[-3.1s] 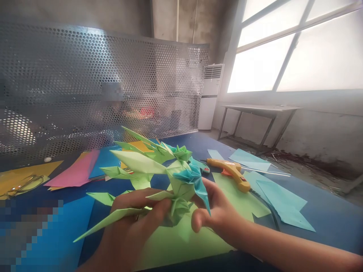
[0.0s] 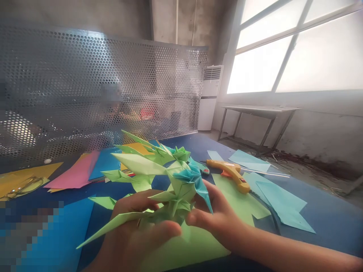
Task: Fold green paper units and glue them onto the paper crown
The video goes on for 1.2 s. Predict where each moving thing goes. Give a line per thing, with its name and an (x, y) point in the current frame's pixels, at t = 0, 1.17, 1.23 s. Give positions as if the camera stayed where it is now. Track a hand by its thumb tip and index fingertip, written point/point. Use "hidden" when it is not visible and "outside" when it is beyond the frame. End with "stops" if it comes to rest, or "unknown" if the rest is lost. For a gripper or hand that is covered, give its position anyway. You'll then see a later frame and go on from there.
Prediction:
green and teal paper crown: (163, 180) (173, 188) (173, 187)
right hand: (185, 223)/(172, 190) (195, 256)/(192, 207) (193, 255)/(191, 202)

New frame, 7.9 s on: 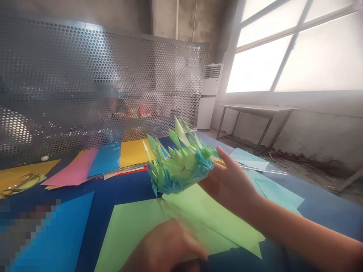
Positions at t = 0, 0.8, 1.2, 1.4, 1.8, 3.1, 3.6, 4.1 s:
green and teal paper crown: (180, 165) (180, 160) (189, 175) (191, 177) (189, 183) (144, 170) stops
light green paper sheet: (211, 215) (211, 215) (211, 215) (211, 215) (211, 215) (206, 211) (201, 213) (195, 217)
left hand: (192, 242)/(203, 252) (148, 186)/(156, 181) (155, 183)/(156, 185) (153, 185)/(156, 182) (153, 188)/(156, 173) (127, 174)/(112, 164) unknown
right hand: (210, 146)/(200, 158) (215, 144)/(199, 150) (218, 140)/(202, 158) (220, 139)/(209, 162) (218, 139)/(207, 156) (176, 224)/(181, 171) (179, 217)/(178, 180) (186, 220)/(173, 224)

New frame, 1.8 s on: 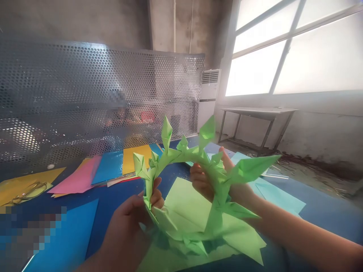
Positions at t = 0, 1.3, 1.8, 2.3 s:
green and teal paper crown: (186, 189) (145, 177) stops
light green paper sheet: (211, 219) (204, 217) (199, 219) (193, 222)
left hand: (154, 194)/(156, 180) (129, 181)/(115, 172) unknown
right hand: (214, 146)/(203, 163) (176, 230)/(181, 177) (179, 223)/(178, 186) (186, 225)/(174, 230)

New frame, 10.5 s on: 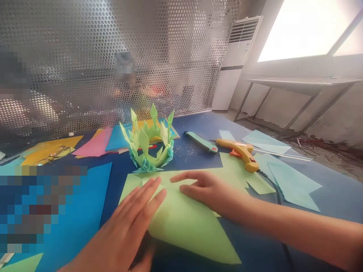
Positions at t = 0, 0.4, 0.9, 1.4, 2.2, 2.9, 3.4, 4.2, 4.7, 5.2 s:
light green paper sheet: (187, 215) (191, 210) (180, 212) (184, 210) (171, 189) stops
left hand: (145, 224)/(172, 188) (157, 219)/(181, 185) (160, 219)/(178, 197) (163, 216)/(166, 206) (153, 197)/(172, 181) (161, 201)/(178, 189) (160, 207)/(173, 215) (157, 208)/(148, 232) (152, 213)/(158, 229) (150, 214)/(166, 225)
right hand: (180, 187)/(171, 184) (181, 186)/(179, 193) (205, 211)/(174, 206) (195, 205)/(192, 214) (187, 199)/(177, 200) (190, 197)/(179, 200) (186, 203)/(178, 211) (212, 193)/(209, 214) (206, 195)/(199, 215) (196, 197)/(181, 211)

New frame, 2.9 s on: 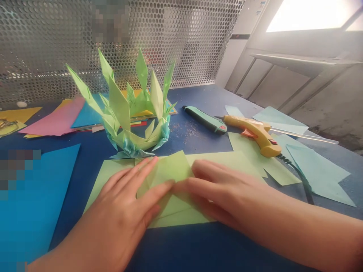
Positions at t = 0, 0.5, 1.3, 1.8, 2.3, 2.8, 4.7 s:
light green paper sheet: (167, 185) (169, 187) (171, 188) (170, 188) (169, 188) (169, 192) hidden
left hand: (151, 198)/(176, 181) (149, 214)/(168, 217) (144, 220)/(131, 251) (136, 224)/(147, 248) (133, 227)/(158, 241) (123, 219)/(111, 256) unknown
right hand: (193, 193)/(177, 195) (191, 207)/(177, 213) (227, 187)/(224, 220) (218, 191)/(208, 221) (205, 197)/(182, 216) (225, 191)/(234, 219) (191, 165)/(172, 140)

